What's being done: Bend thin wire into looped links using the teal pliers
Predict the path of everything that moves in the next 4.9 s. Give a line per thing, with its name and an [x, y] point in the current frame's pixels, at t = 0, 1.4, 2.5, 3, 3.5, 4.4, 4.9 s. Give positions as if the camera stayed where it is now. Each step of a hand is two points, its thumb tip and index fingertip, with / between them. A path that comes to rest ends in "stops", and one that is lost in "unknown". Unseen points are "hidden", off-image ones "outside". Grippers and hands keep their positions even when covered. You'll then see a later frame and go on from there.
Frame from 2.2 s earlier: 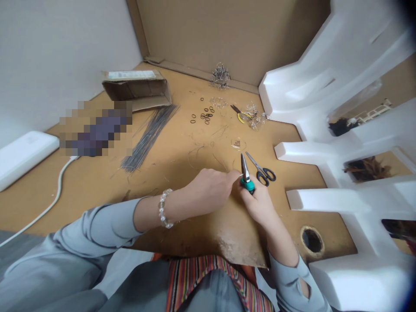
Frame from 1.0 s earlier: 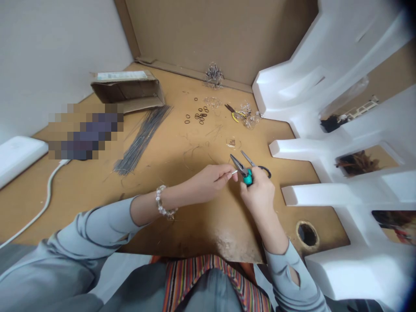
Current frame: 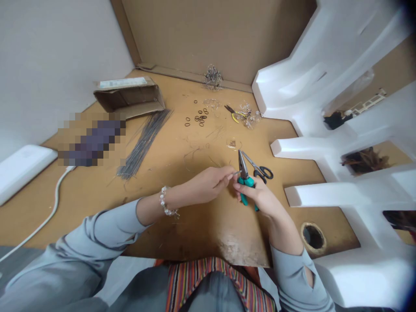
teal-handled pliers: [246, 179] [243, 182] [242, 184] [241, 178] [233, 190] [231, 183] [233, 182]
small bunch of short wires: [235, 173] [232, 176] [231, 176] [230, 172] [209, 183] [204, 172] [200, 172]
left hand: [233, 177]/[235, 186] [232, 179]/[236, 187] [227, 180]/[234, 186] [225, 172]/[233, 175] [211, 185]/[209, 192] [204, 173]/[209, 176] [203, 171]/[206, 177]
right hand: [235, 186]/[234, 185] [236, 190]/[232, 188] [232, 188]/[230, 185] [234, 181]/[230, 176] [233, 197]/[225, 191] [232, 186]/[234, 174] [231, 185]/[233, 177]

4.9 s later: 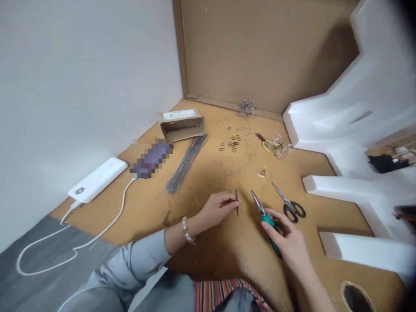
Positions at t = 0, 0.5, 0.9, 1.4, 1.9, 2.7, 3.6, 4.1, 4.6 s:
teal-handled pliers: [265, 217] [265, 214] [266, 213] [263, 213] [262, 216] [270, 223] [267, 288] [261, 305] [270, 280]
small bunch of short wires: [237, 203] [238, 207] [237, 206] [238, 209] [239, 208] [244, 223] [240, 209] [239, 208] [241, 206]
left hand: [240, 203]/[240, 208] [241, 208]/[242, 210] [240, 209]/[242, 211] [242, 211]/[241, 214] [241, 210]/[241, 214] [246, 226]/[245, 230] [242, 211]/[242, 214] stops
right hand: [264, 221]/[264, 211] [262, 229]/[255, 213] [263, 235]/[256, 207] [266, 238]/[258, 212] [263, 241]/[260, 215] [273, 240]/[263, 219] [283, 311]/[255, 289] outside/[248, 299] outside/[242, 300]

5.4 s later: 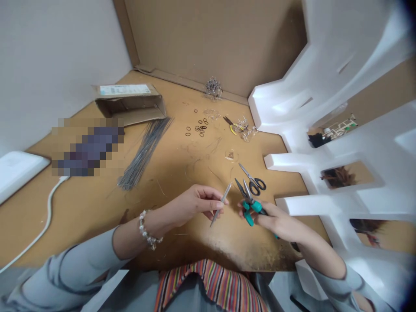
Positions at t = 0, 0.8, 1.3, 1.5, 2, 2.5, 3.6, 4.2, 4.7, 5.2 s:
teal-handled pliers: [251, 205] [243, 204] [243, 203] [243, 202] [246, 196] [248, 199] [227, 210] [224, 198] stops
small bunch of short wires: [220, 205] [223, 213] [222, 213] [221, 212] [223, 215] [223, 204] [211, 180] [214, 141] [215, 142] [217, 143]
left hand: [225, 206]/[227, 206] [227, 214]/[230, 216] [226, 214]/[229, 215] [227, 213]/[228, 216] [228, 215]/[228, 219] [227, 207]/[225, 211] [213, 181]/[212, 180] [214, 142]/[212, 143] unknown
right hand: [251, 217]/[239, 213] [248, 216]/[243, 217] [244, 212]/[245, 214] [239, 209]/[247, 213] [247, 200]/[247, 198] [249, 209]/[238, 202] [229, 216]/[227, 198] [225, 206]/[223, 193] [224, 206]/[224, 193] [223, 204]/[222, 190]

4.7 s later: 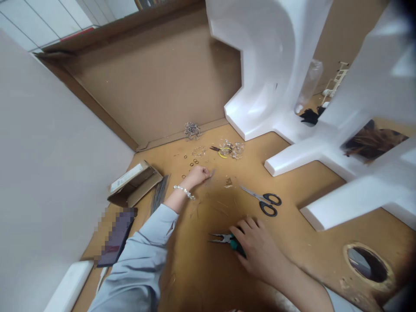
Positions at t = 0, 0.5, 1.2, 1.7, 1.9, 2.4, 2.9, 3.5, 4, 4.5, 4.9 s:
teal-handled pliers: [233, 241] [233, 241] [233, 241] [233, 241] [237, 220] [242, 214] [251, 209] [250, 210] [237, 225] [234, 233] [236, 236]
long thin wire: hidden hidden hidden hidden hidden hidden [147, 224] [149, 223] [152, 224] [153, 230] [180, 235]
right hand: [235, 249]/[231, 232] [236, 246]/[228, 230] [235, 246]/[227, 229] [236, 241]/[229, 224] [237, 228]/[236, 212] [238, 223]/[240, 205] [244, 220]/[247, 202] [243, 221]/[246, 204] [235, 236]/[230, 218] [235, 241]/[228, 225] [230, 242]/[223, 227]

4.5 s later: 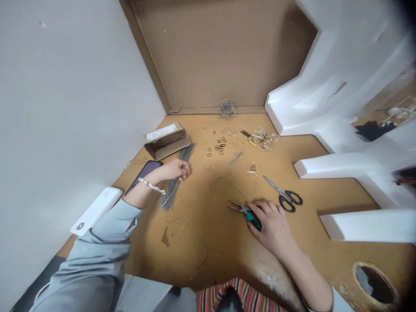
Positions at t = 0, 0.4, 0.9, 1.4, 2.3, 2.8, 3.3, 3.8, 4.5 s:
long thin wire: [178, 185] [205, 196] [234, 229] [247, 215] [253, 207] stops
short thin wire piece: hidden hidden hidden hidden [245, 159] hidden hidden hidden [264, 181]
left hand: [188, 174]/[189, 175] [213, 189]/[210, 192] [241, 188]/[237, 194] [230, 163]/[231, 161] [245, 165]/[242, 168] [230, 160]/[230, 164] [228, 160]/[228, 163] unknown
right hand: [251, 219]/[247, 204] [247, 218]/[244, 204] [261, 196]/[254, 195] [264, 196]/[257, 196] [257, 200]/[250, 198] [257, 201]/[250, 200] [256, 201]/[249, 200] [257, 201]/[249, 200] [253, 205]/[244, 205]

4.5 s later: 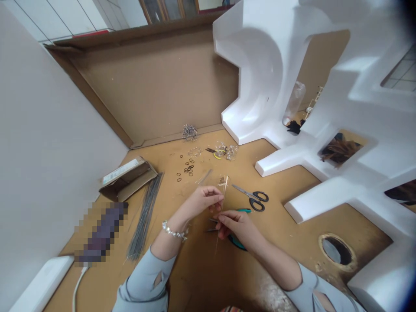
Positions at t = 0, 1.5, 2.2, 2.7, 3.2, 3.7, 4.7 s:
short thin wire piece: [224, 191] [222, 196] [222, 197] [224, 200] stops
left hand: [225, 197]/[222, 201] [225, 202]/[221, 203] [225, 202]/[220, 203] [226, 207]/[222, 208] [226, 206]/[223, 208] stops

